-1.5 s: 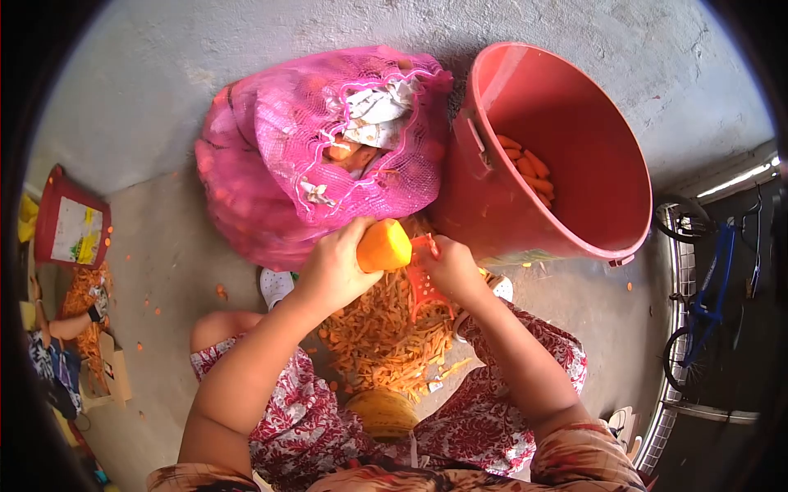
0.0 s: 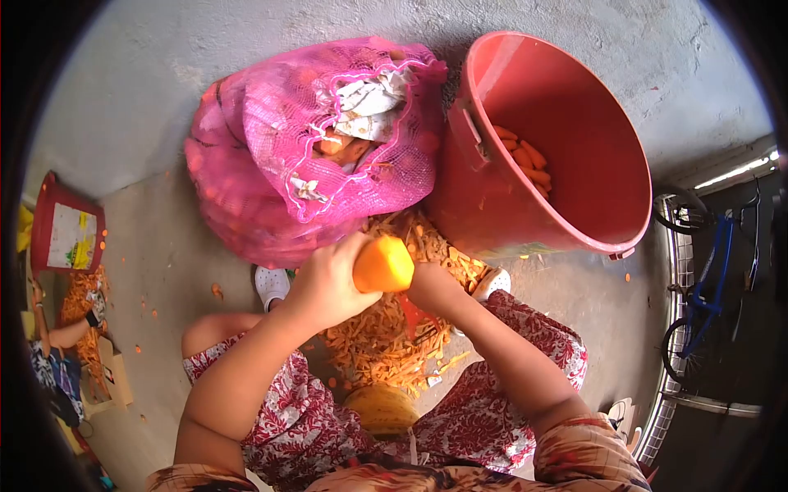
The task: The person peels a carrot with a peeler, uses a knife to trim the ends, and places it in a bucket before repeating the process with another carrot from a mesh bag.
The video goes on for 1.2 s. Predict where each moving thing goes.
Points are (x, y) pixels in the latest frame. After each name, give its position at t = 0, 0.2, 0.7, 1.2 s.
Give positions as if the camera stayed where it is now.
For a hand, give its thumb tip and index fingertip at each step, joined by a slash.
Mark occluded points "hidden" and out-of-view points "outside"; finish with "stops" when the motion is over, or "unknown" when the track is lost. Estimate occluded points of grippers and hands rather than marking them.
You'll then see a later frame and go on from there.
peeled carrot: (383, 266) (349, 253) (364, 247) (374, 252)
red plastic peeler: (416, 314) (408, 278) (399, 272) (398, 276)
small knife: hidden (416, 248) (413, 251) (398, 248)
left hand: (382, 286)/(372, 248) (372, 244)/(368, 243) (358, 229)/(361, 219) (348, 225)/(381, 223)
right hand: (404, 281)/(410, 277) (411, 251)/(419, 251) (401, 250)/(412, 249) (399, 257)/(408, 247)

